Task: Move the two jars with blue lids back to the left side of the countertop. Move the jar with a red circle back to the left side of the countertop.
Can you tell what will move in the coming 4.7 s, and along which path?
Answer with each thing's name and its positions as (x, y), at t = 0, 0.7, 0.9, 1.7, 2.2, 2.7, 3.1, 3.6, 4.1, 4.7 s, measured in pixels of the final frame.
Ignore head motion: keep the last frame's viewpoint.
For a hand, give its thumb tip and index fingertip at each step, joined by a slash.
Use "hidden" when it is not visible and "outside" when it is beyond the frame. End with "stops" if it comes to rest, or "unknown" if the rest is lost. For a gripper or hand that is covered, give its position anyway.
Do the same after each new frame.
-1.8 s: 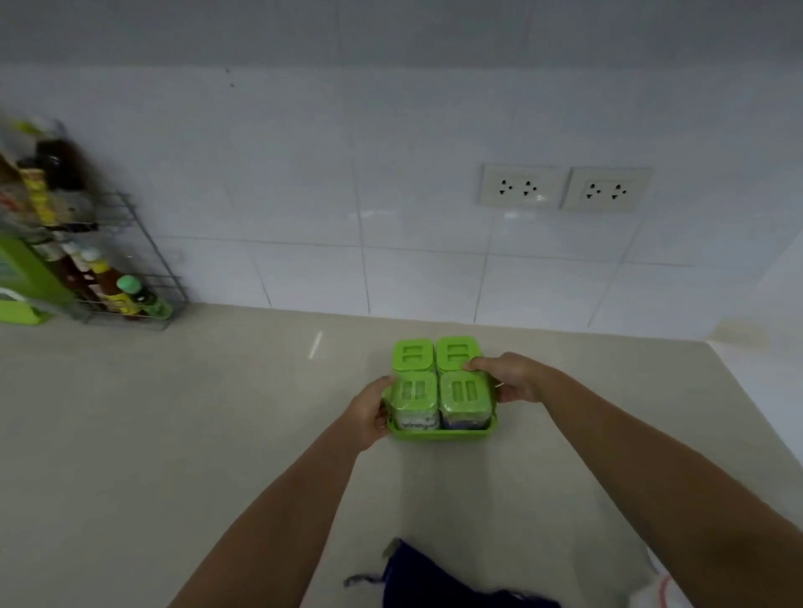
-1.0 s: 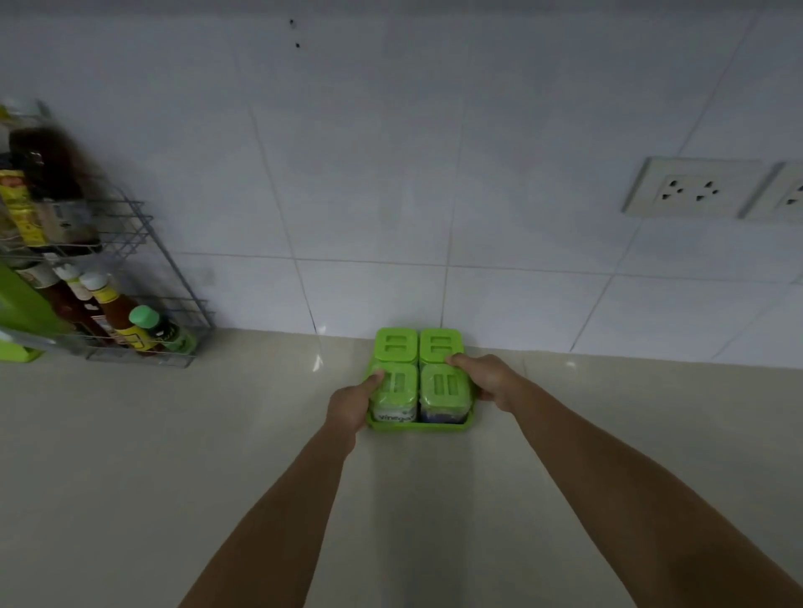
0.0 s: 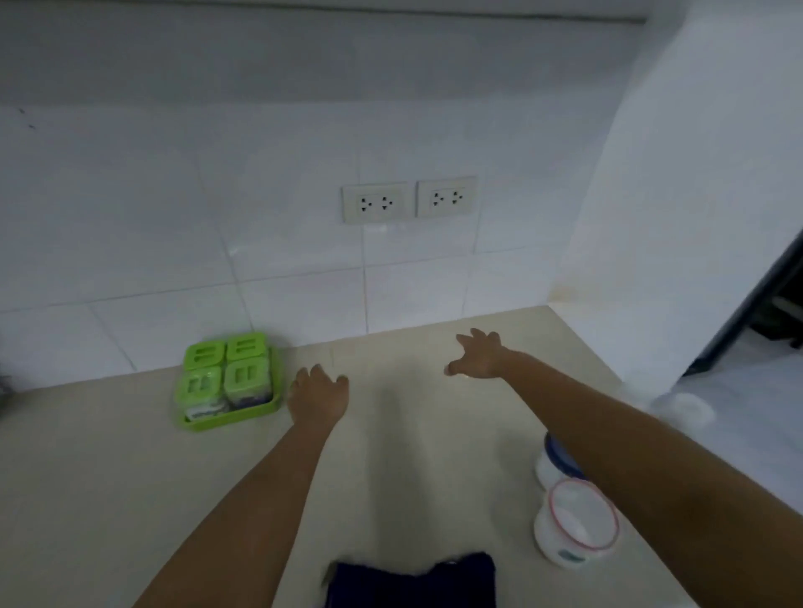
white jar with blue lid: (557, 461) (557, 461) (554, 447) (439, 423) (332, 388) (308, 353) (307, 347) (304, 343) (295, 344) (295, 344)
white jar with blue lid: hidden (643, 466) (643, 467) (509, 411) (384, 362) (338, 342) stops
left hand: (340, 378)/(317, 372) (624, 480)/(576, 418) (614, 475)/(567, 413) (476, 414)/(447, 407) (349, 380)/(317, 362) (316, 341)/(286, 315) (317, 337)/(295, 320) (308, 330)/(282, 312) (382, 402)/(363, 377) (472, 507)/(446, 470)
right hand: (442, 368)/(461, 333) (646, 473)/(621, 405) (652, 490)/(623, 418) (510, 429)/(508, 377) (375, 376)/(386, 340) (329, 348)/(339, 316) (321, 345)/(330, 318) (322, 337)/(336, 310) (401, 383)/(425, 351) (535, 541)/(564, 462)

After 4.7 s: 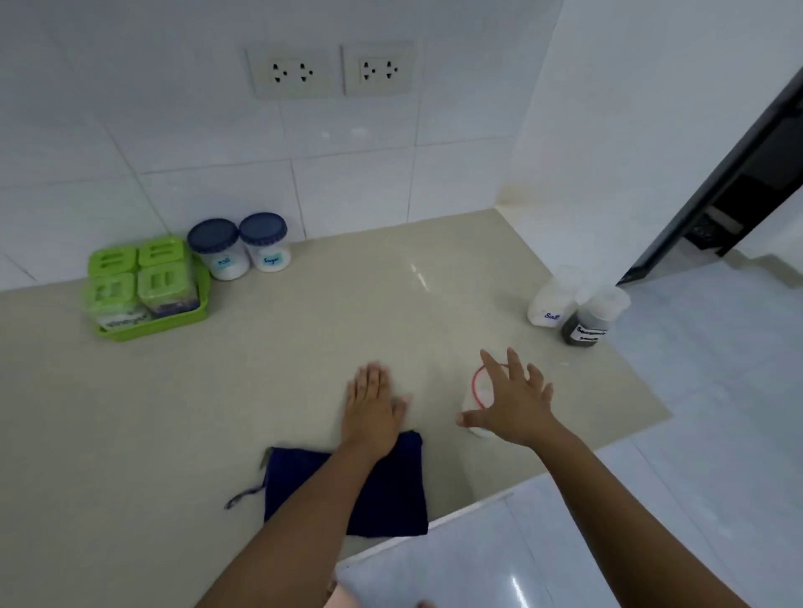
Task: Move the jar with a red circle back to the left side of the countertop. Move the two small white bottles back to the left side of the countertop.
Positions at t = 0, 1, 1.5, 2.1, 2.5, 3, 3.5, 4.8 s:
clear jar with red-rimmed lid: (483, 399) (368, 279) (318, 245) (312, 239) stops
small white salt bottle: (555, 298) (555, 298) (555, 298) (555, 298) (555, 298) (555, 298) (565, 301) (390, 260)
small white-capped bottle of dark spice: (593, 318) (593, 318) (593, 318) (593, 318) (593, 318) (593, 318) (601, 318) (465, 262)
left hand: (402, 392)/(379, 363) (311, 308)/(288, 286) (293, 292)/(277, 279) (292, 294)/(277, 281) (301, 304)/(288, 284) (461, 293)/(452, 269) (590, 281)/(581, 239) (407, 243)/(392, 218)
right hand: (453, 414)/(486, 348) (346, 282)/(378, 238) (296, 248)/(318, 207) (294, 244)/(313, 202) (359, 245)/(379, 209) (543, 285)/(566, 246) (608, 318)/(618, 273) (468, 251)/(467, 224)

